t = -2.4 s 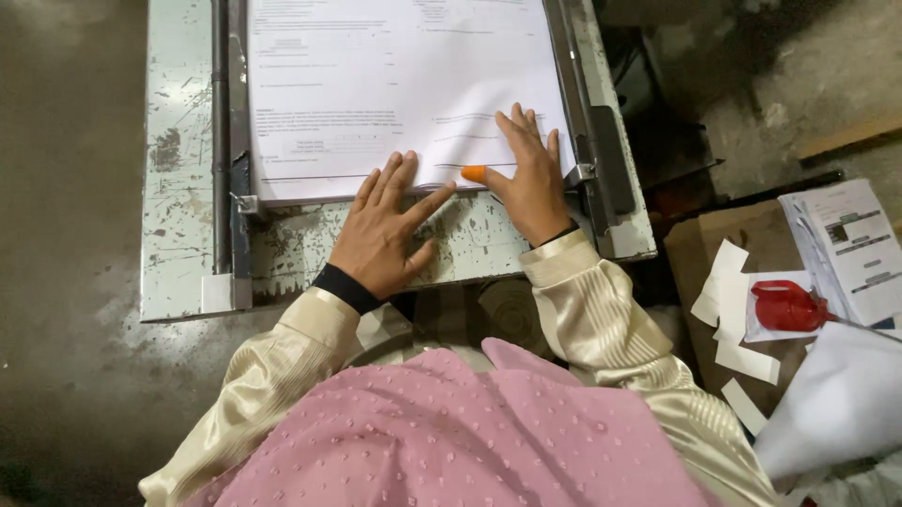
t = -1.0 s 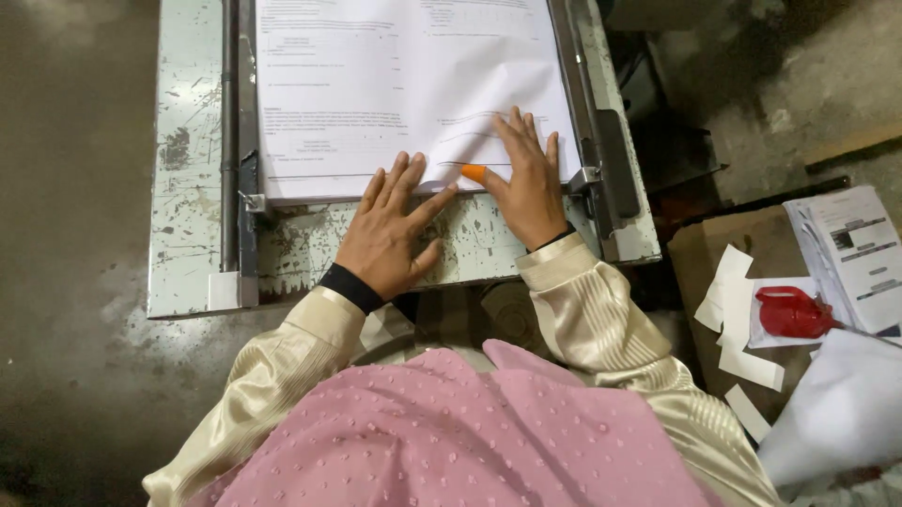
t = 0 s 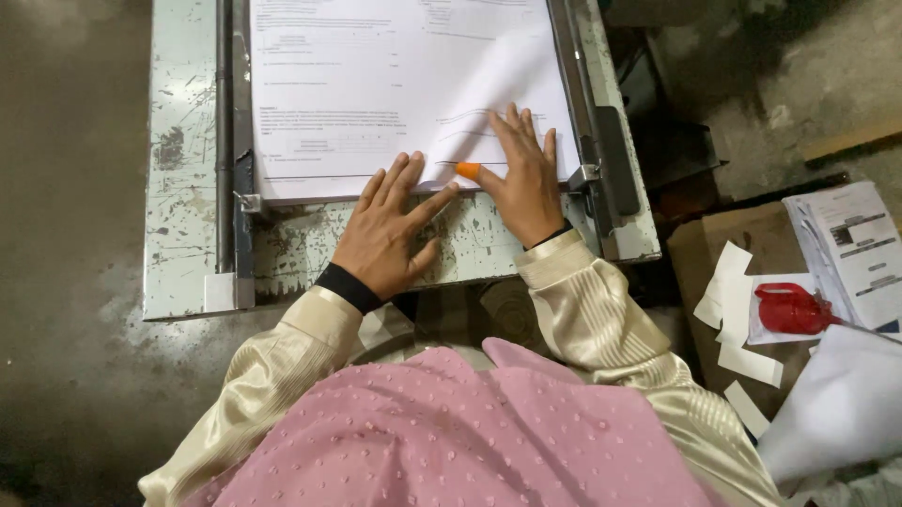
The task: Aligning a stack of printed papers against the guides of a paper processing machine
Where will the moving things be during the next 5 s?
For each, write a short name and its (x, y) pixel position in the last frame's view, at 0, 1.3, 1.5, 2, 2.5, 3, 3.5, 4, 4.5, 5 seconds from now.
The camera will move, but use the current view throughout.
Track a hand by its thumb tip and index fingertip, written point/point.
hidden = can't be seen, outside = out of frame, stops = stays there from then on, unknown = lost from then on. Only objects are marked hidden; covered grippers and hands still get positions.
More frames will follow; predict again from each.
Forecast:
right hand: (457, 166)/(489, 114) (459, 164)/(490, 115) (468, 165)/(499, 116) (463, 162)/(496, 116) (476, 169)/(504, 117) (466, 161)/(498, 111) (468, 164)/(506, 109) (473, 164)/(501, 117) (463, 164)/(496, 114) (460, 163)/(493, 110)

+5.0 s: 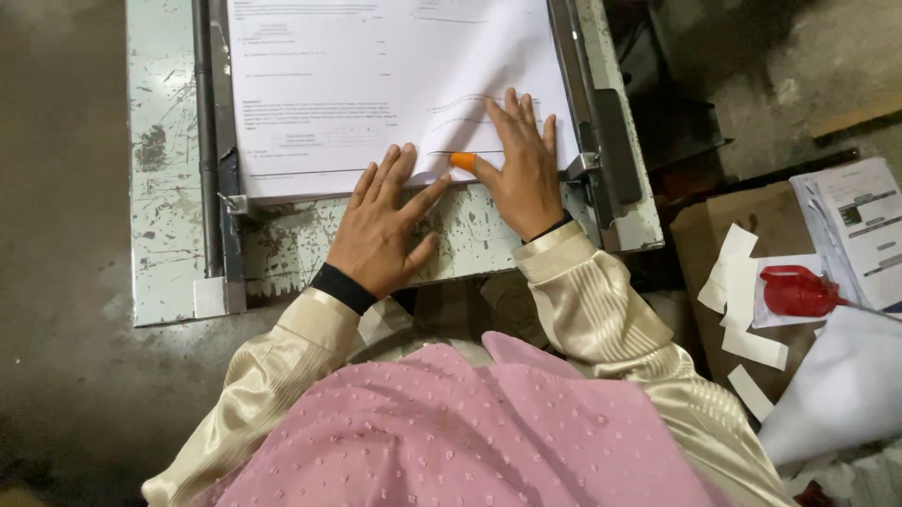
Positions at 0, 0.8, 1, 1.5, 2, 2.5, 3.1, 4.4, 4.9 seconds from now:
stack of printed white paper sheets: (397, 87) (398, 89) (400, 89) (398, 86) (400, 86) (398, 86) (399, 86) (378, 39) (365, 33)
left hand: (434, 233)/(448, 175) (433, 232)/(449, 175) (433, 233)/(452, 179) (435, 239)/(451, 180) (433, 236)/(447, 180) (431, 235)/(448, 183) (434, 237)/(447, 178) (408, 188)/(415, 176) (404, 186)/(414, 176)
right hand: (454, 156)/(487, 98) (465, 164)/(500, 102) (462, 161)/(495, 101) (456, 160)/(483, 107) (456, 162)/(483, 103) (460, 158)/(492, 99) (465, 162)/(495, 107) (440, 191)/(432, 151) (435, 196)/(427, 160)

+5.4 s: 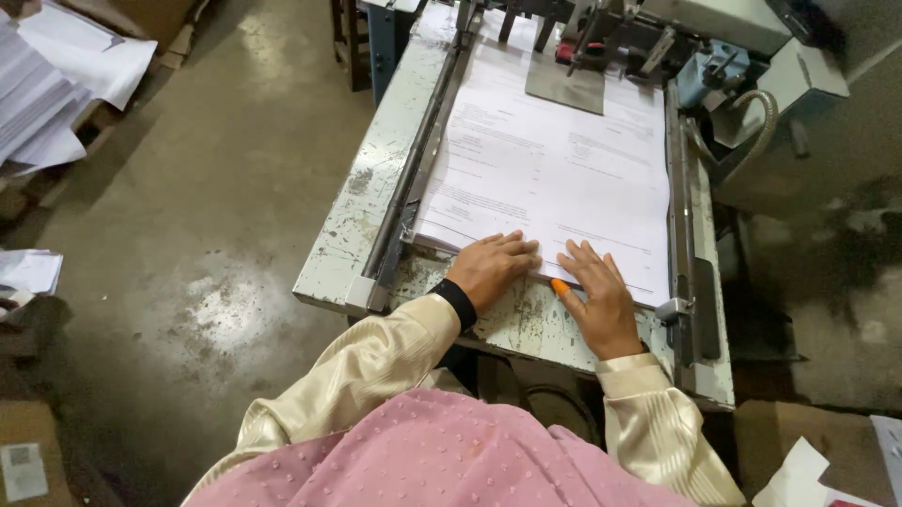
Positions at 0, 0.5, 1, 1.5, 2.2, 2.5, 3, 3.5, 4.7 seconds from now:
left hand: (530, 268)/(536, 266) (530, 270)/(545, 257) (537, 271)/(553, 246) (537, 268)/(555, 253) (539, 269)/(554, 251) (540, 270)/(554, 252) (546, 275)/(553, 252) stops

